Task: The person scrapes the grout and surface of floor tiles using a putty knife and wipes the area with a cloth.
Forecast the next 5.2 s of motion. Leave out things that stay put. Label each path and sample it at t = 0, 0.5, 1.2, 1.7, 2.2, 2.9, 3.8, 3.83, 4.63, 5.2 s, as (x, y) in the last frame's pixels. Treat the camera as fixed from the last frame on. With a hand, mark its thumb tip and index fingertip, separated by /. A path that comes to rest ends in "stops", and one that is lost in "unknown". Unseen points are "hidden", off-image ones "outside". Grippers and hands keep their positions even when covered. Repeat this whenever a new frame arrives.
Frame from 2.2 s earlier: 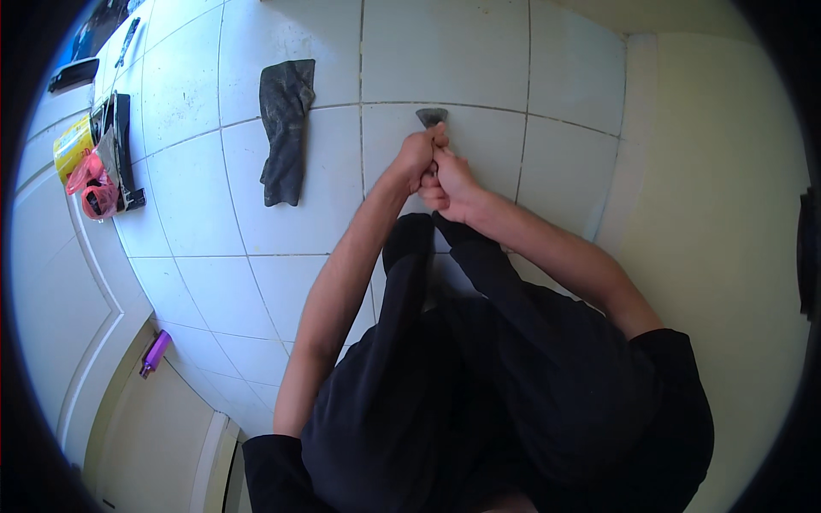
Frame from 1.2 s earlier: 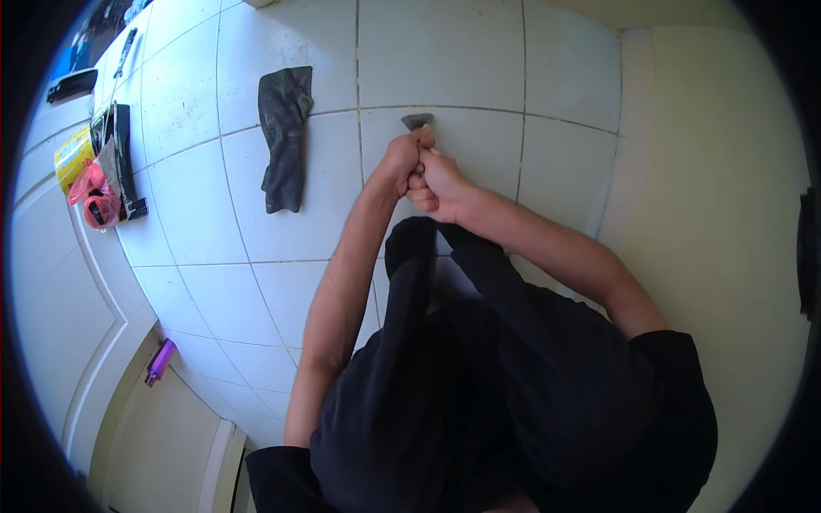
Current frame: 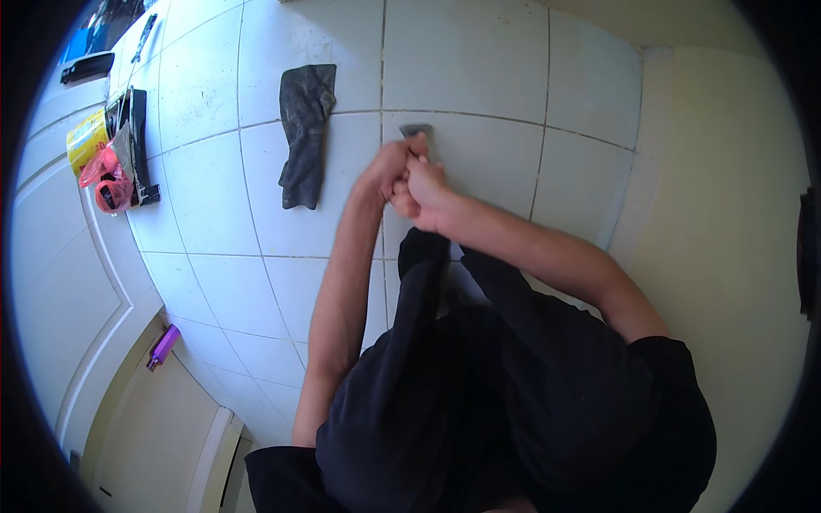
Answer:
metal putty knife: (417, 132) (439, 134) (457, 127) (443, 127) (432, 119) (416, 154) (415, 156) (416, 154) (419, 146) (410, 165)
left hand: (417, 135)/(418, 156) (442, 140)/(438, 159) (466, 126)/(480, 151) (452, 128)/(463, 152) (438, 119)/(450, 142) (432, 152)/(444, 174) (423, 153)/(438, 173) (424, 153)/(438, 172) (417, 151)/(436, 169) (414, 172)/(435, 187)
right hand: (405, 148)/(407, 179) (430, 149)/(432, 181) (475, 146)/(485, 174) (456, 153)/(466, 181) (444, 145)/(459, 173) (450, 171)/(450, 201) (541, 264)/(549, 196) (541, 263)/(549, 195) (433, 174)/(437, 214) (426, 194)/(422, 205)

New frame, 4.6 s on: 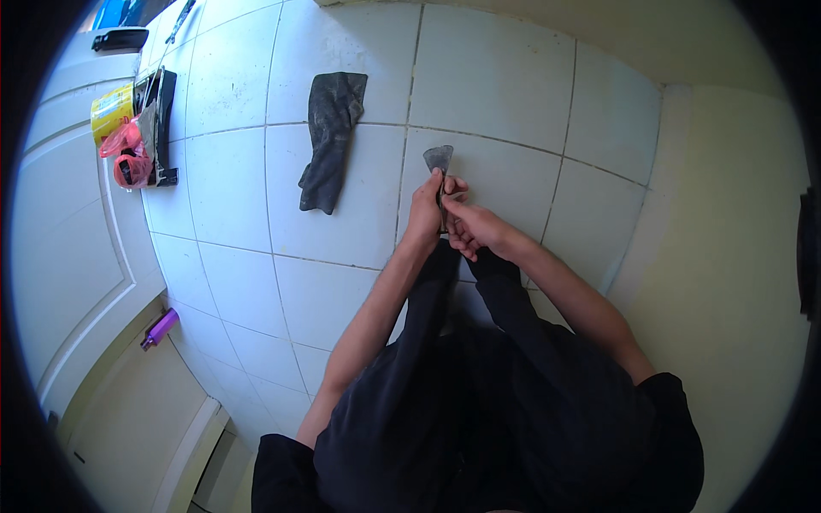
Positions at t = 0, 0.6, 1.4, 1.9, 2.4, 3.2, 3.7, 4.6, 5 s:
metal putty knife: (439, 164) (428, 182) (406, 139) (385, 131) (394, 119) (397, 98) (394, 99) (395, 102) (391, 60)
left hand: (436, 170)/(453, 188) (431, 189)/(450, 206) (406, 147)/(418, 161) (386, 138)/(392, 154) (393, 121)/(398, 139) (395, 99)/(403, 117) (393, 101)/(403, 120) (392, 102)/(395, 131) (391, 64)/(394, 92)
right hand: (449, 193)/(450, 232) (440, 212)/(436, 222) (446, 201)/(451, 193) (446, 263)/(431, 245) (449, 260)/(431, 239) (459, 249)/(440, 233) stops

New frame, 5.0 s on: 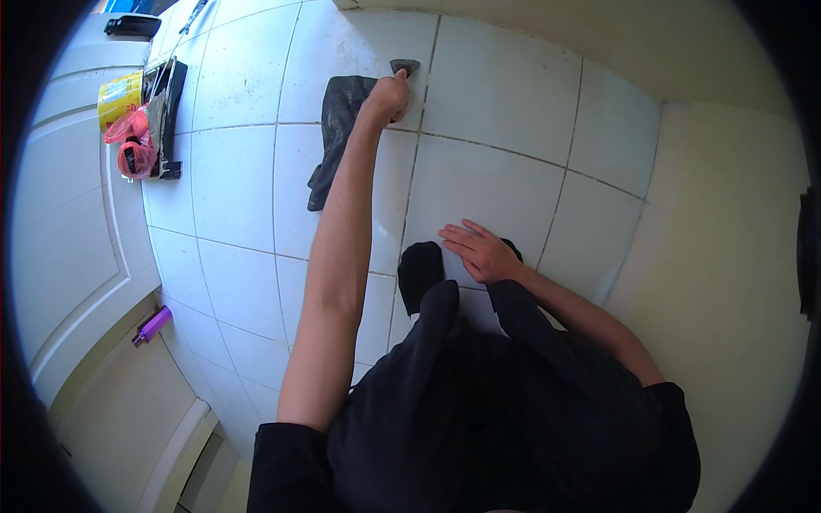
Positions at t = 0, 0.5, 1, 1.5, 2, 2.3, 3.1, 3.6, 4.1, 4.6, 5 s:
metal putty knife: (404, 68) (394, 56) (390, 45) (393, 33) (389, 20) (389, 25) (336, 46) (378, 53) (389, 61) (434, 122) (464, 178)
left hand: (404, 72)/(405, 100) (394, 58)/(398, 82) (388, 47)/(389, 74) (387, 31)/(387, 53) (390, 25)/(390, 46) (391, 41)/(390, 52) (340, 41)/(338, 67) (377, 55)/(367, 79) (399, 70)/(387, 73) (434, 136)/(439, 139) (465, 193)/(463, 196)

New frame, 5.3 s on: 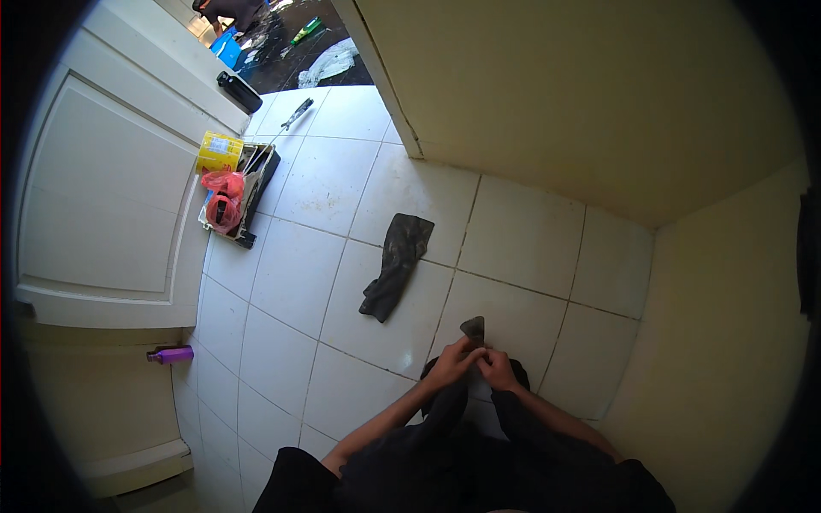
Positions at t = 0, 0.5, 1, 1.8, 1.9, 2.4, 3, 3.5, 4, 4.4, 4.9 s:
metal putty knife: (476, 333) (470, 335) (469, 335) (469, 336) (470, 335) (469, 334) (459, 346) (450, 360) (459, 352) (468, 349) (462, 289)
dark gray cloth: (398, 265) (398, 265) (398, 265) (398, 265) (398, 265) (398, 265) (398, 265) (398, 265) (398, 265) (403, 258) (360, 309)
left hand: (481, 350)/(478, 344) (477, 351)/(472, 344) (477, 350)/(470, 345) (477, 350)/(470, 343) (477, 350)/(470, 344) (477, 350)/(469, 344) (458, 331)/(459, 328) (446, 346)/(450, 342) (416, 307)/(413, 292) (405, 291)/(397, 265) (351, 307)/(378, 309)
right hand: (473, 359)/(475, 356) (473, 355)/(477, 356) (472, 355)/(477, 358) (473, 355)/(476, 358) (473, 355)/(476, 358) (472, 355)/(477, 357) (465, 364)/(473, 365) (460, 380)/(470, 376) (466, 373)/(476, 372) (476, 366)/(485, 364) (458, 308)/(462, 317)

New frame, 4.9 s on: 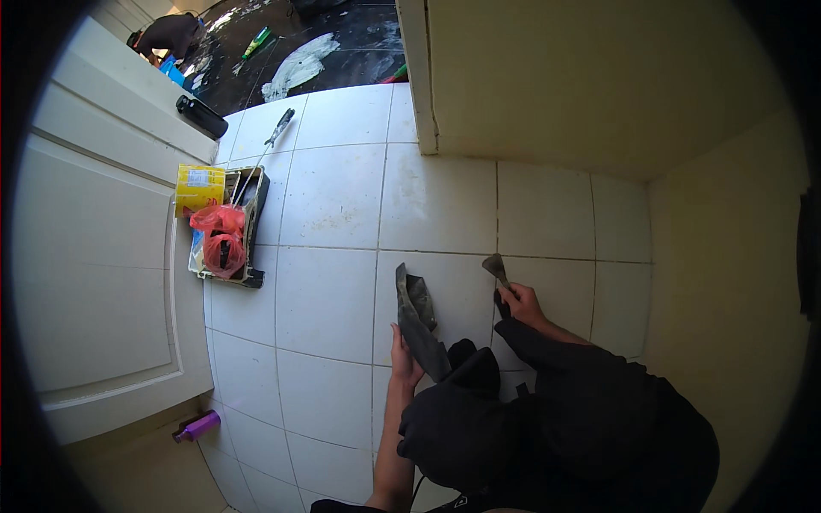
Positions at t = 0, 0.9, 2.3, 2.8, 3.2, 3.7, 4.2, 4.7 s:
metal putty knife: (499, 273) (439, 316) (447, 308) (444, 309) (442, 312) (441, 317) (465, 324) (464, 317)
dark gray cloth: (417, 321) (379, 331) (402, 278) (399, 299) (373, 302) (451, 237) (595, 272) (582, 216)
left hand: (396, 322)/(424, 316) (392, 338)/(381, 328) (390, 296)/(375, 267) (386, 317)/(393, 315) (382, 323)/(376, 318) (461, 251)/(456, 230) (580, 283)/(594, 271) (575, 208)/(571, 199)
right hand: (501, 292)/(504, 299) (454, 328)/(463, 321) (460, 319)/(468, 315) (457, 320)/(466, 315) (457, 324)/(464, 319) (459, 330)/(466, 324) (461, 327)/(456, 315) (461, 323)/(468, 317)

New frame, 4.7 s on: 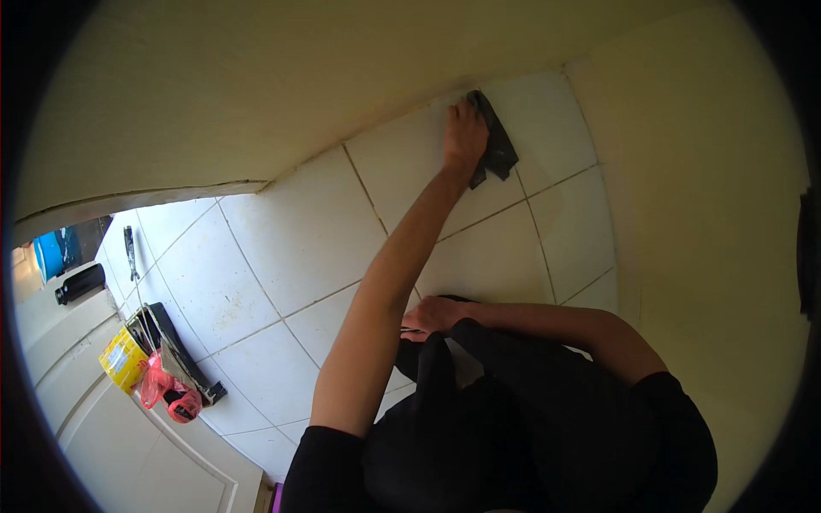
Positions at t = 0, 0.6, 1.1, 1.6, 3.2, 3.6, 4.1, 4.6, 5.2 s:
metal putty knife: (405, 330) (380, 327) (376, 288) (379, 182) (343, 235) (337, 224) (339, 273) (313, 266) (283, 302)
dark gray cloth: (494, 141) (356, 212) (327, 390) (331, 416) stops
left hand: (481, 133)/(472, 123) (341, 207)/(328, 203) (317, 389)/(308, 391) (307, 371)/(307, 366) (333, 297)/(333, 297) (333, 297)/(334, 298) (344, 290)/(363, 285) (311, 270)/(340, 282) (283, 307)/(297, 305)
right hand: (405, 338)/(409, 326) (401, 334)/(406, 323) (396, 295)/(393, 285) (407, 193)/(390, 179) (358, 231)/(373, 238) (347, 225)/(356, 232) (363, 280)/(368, 291) (422, 182)/(394, 176) (424, 176)/(394, 169)

